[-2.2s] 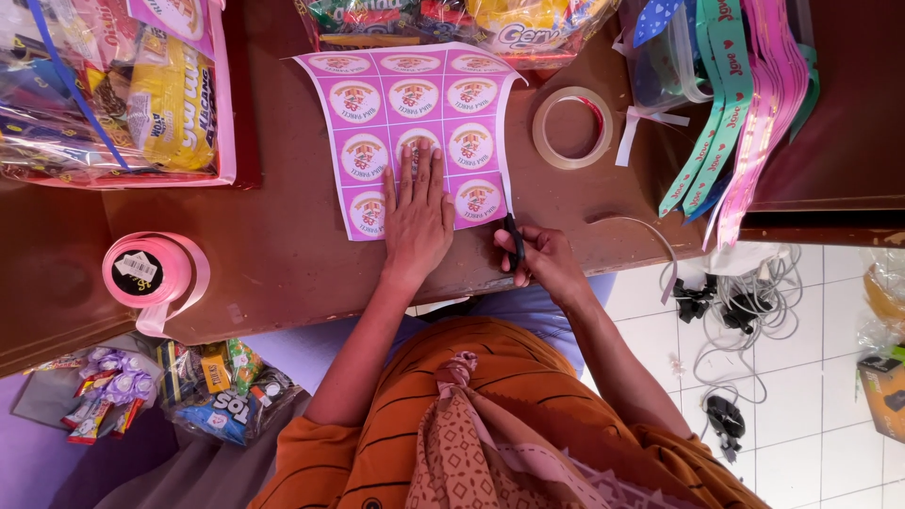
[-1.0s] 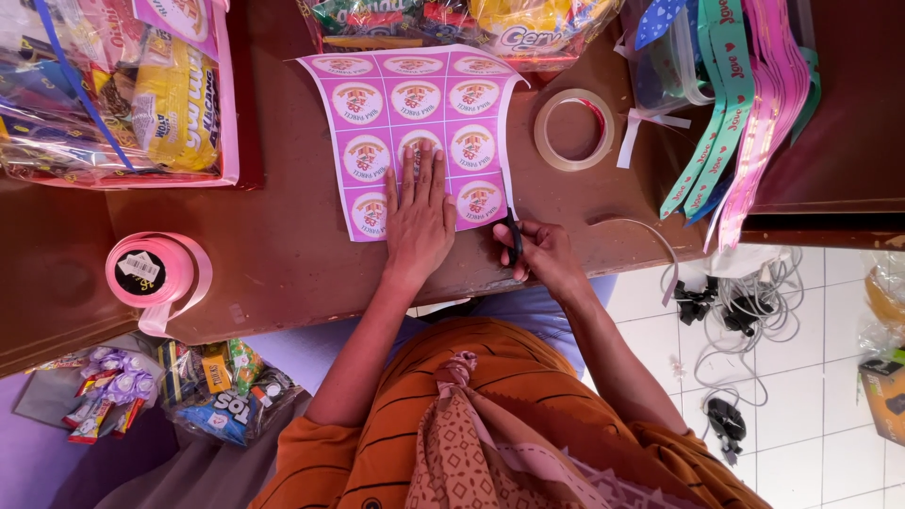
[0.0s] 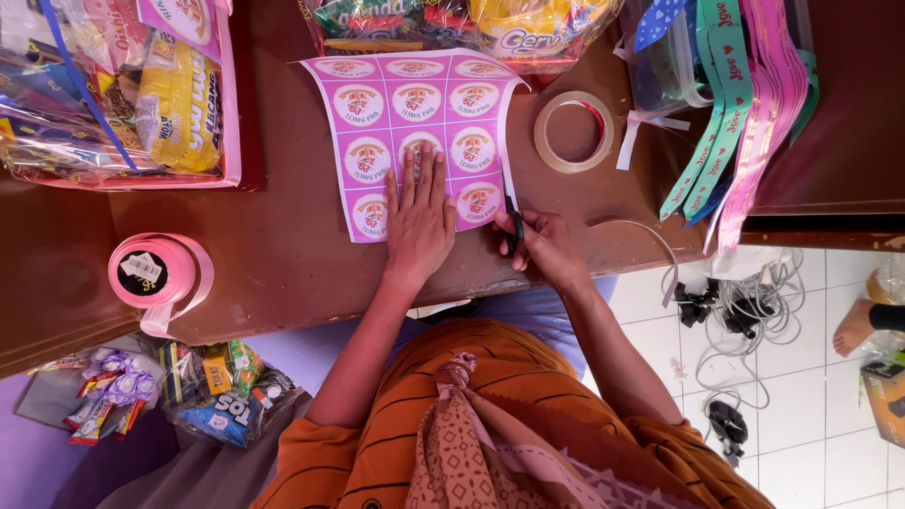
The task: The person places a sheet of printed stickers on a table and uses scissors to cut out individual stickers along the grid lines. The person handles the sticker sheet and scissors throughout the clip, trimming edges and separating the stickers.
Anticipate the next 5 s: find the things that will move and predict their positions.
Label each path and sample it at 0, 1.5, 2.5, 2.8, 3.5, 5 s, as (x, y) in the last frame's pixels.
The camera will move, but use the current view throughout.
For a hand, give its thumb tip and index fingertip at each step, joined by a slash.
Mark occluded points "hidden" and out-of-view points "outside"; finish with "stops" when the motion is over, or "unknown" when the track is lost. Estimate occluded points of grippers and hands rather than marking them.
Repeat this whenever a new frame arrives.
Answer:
pink printed sticker sheet: (419, 144) (418, 145) (420, 145) (428, 158) (427, 166) (429, 179)
black-handled scissors: (512, 215) (510, 208) (508, 201) (522, 231) stops
left hand: (449, 199)/(442, 153) (448, 200)/(442, 153) (448, 201)/(442, 155) (457, 225)/(451, 186) (445, 199)/(435, 158) (448, 214)/(438, 172)
right hand: (497, 215)/(498, 231) (495, 211)/(495, 224) (494, 204)/(495, 218) (510, 237)/(509, 248) (502, 230)/(505, 246) (500, 232)/(503, 249)

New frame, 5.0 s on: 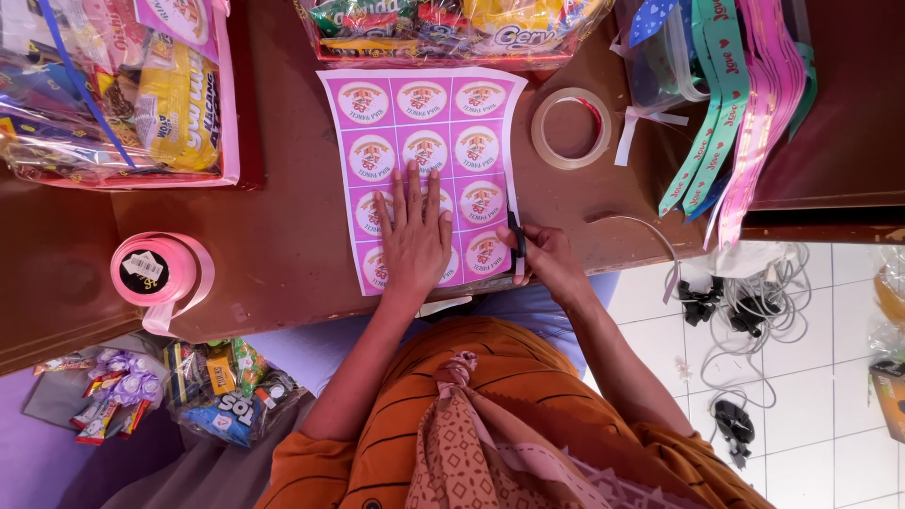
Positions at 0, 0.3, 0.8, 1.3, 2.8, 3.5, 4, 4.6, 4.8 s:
pink printed sticker sheet: (426, 177) (427, 177) (430, 186) (429, 188) (429, 197) (429, 196) (429, 197) (432, 205) (431, 212)
black-handled scissors: (513, 226) (515, 230) (520, 244) (519, 243) (513, 225) (515, 225) (513, 213) (516, 224) (518, 232)
left hand: (445, 212)/(435, 170) (445, 212)/(435, 170) (453, 194)/(444, 152) (455, 183)/(449, 142) (456, 198)/(450, 155) (456, 198)/(450, 155) (456, 198)/(450, 156) (458, 209)/(452, 167) (458, 208)/(452, 167)
right hand: (497, 229)/(500, 246) (498, 234)/(501, 245) (504, 248)/(509, 257) (501, 248)/(506, 258) (500, 228)/(503, 243) (496, 228)/(501, 241) (495, 215)/(500, 232) (496, 229)/(501, 239) (498, 234)/(501, 244)

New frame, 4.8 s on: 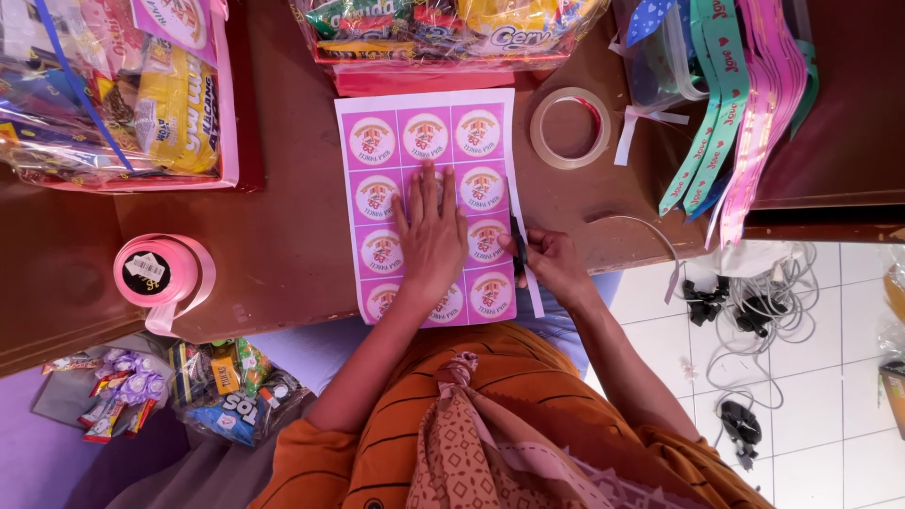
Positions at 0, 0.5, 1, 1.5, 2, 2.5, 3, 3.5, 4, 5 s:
black-handled scissors: (516, 233) (514, 228) (513, 218) (513, 215) (512, 205) (512, 201) (510, 196) (508, 190) (509, 191) (511, 204)
left hand: (457, 209)/(451, 168) (467, 176)/(463, 134) (466, 178)/(462, 134) unknown
right hand: (495, 235)/(499, 245) (496, 231)/(504, 245) (493, 221)/(501, 238) (494, 219)/(500, 230) (496, 211)/(501, 226) (492, 203)/(496, 217) (494, 200)/(497, 213) (494, 193)/(498, 208) (493, 193)/(498, 209) (496, 206)/(501, 228)

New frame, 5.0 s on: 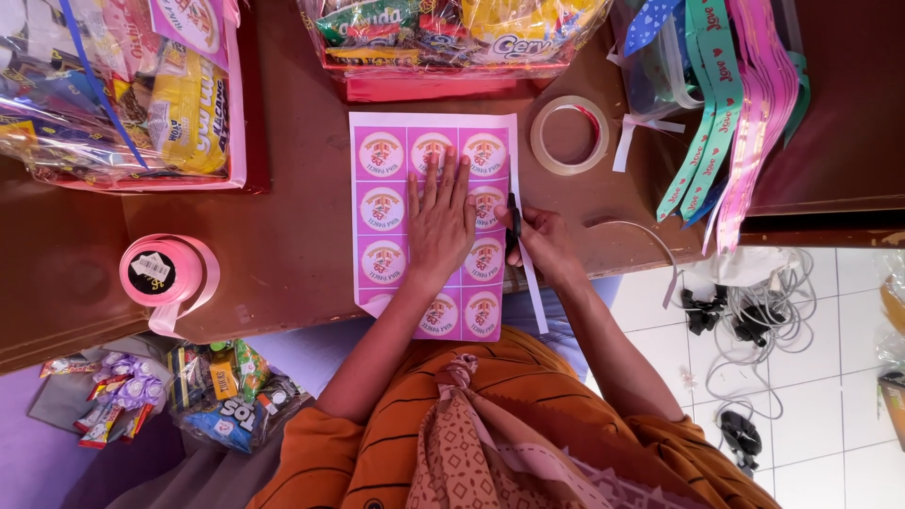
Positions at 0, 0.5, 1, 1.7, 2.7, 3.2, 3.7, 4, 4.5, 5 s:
pink printed sticker sheet: (433, 230) (432, 231) (431, 230) (431, 231) (430, 231) (430, 231) (430, 231) (432, 230) (435, 227) (430, 211)
black-handled scissors: (512, 208) (512, 202) (511, 200) (509, 189) (510, 176) (509, 171) (510, 167) (536, 176) (610, 173) (565, 187)
white paper edge strip: hidden hidden hidden hidden hidden (523, 235) (525, 226) (553, 222) (598, 242) (568, 263)
left hand: (470, 198)/(467, 157) (470, 198)/(467, 157) (470, 198)/(467, 157) (470, 199)/(467, 159) (469, 199)/(467, 158) (470, 200)/(467, 158) (469, 200)/(467, 158) (472, 201)/(468, 158) (524, 225)/(494, 170) (488, 268)/(515, 219)
right hand: (497, 209)/(502, 232) (496, 203)/(501, 222) (497, 201)/(499, 217) (493, 189)/(499, 211) (497, 179)/(500, 197) (500, 176)/(498, 188) (504, 172)/(502, 183) (526, 200)/(545, 187) (596, 212)/(679, 126) (545, 222)/(559, 192)

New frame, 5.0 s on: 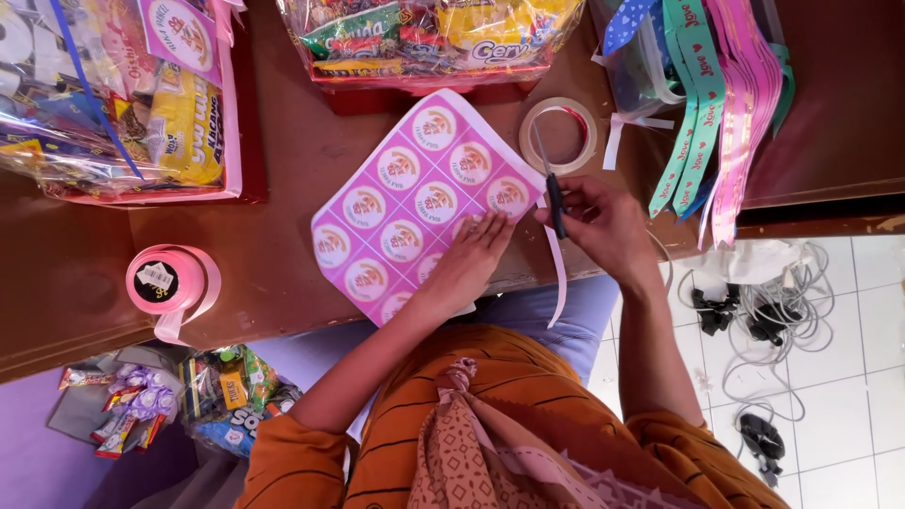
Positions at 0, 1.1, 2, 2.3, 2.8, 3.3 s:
pink printed sticker sheet: (424, 215) (392, 190) stops
black-handled scissors: (552, 185) (528, 234) (533, 285) (528, 276) (527, 271) (524, 270)
white paper edge strip: (557, 260) (601, 249) stops
left hand: (485, 270)/(509, 220) (475, 199)/(457, 151) (490, 228)/(465, 166) stops
right hand: (533, 220)/(547, 191) (513, 254)/(515, 242) (526, 300)/(527, 313) (520, 289)/(521, 303) (517, 289)/(516, 295) (514, 286)/(515, 293)

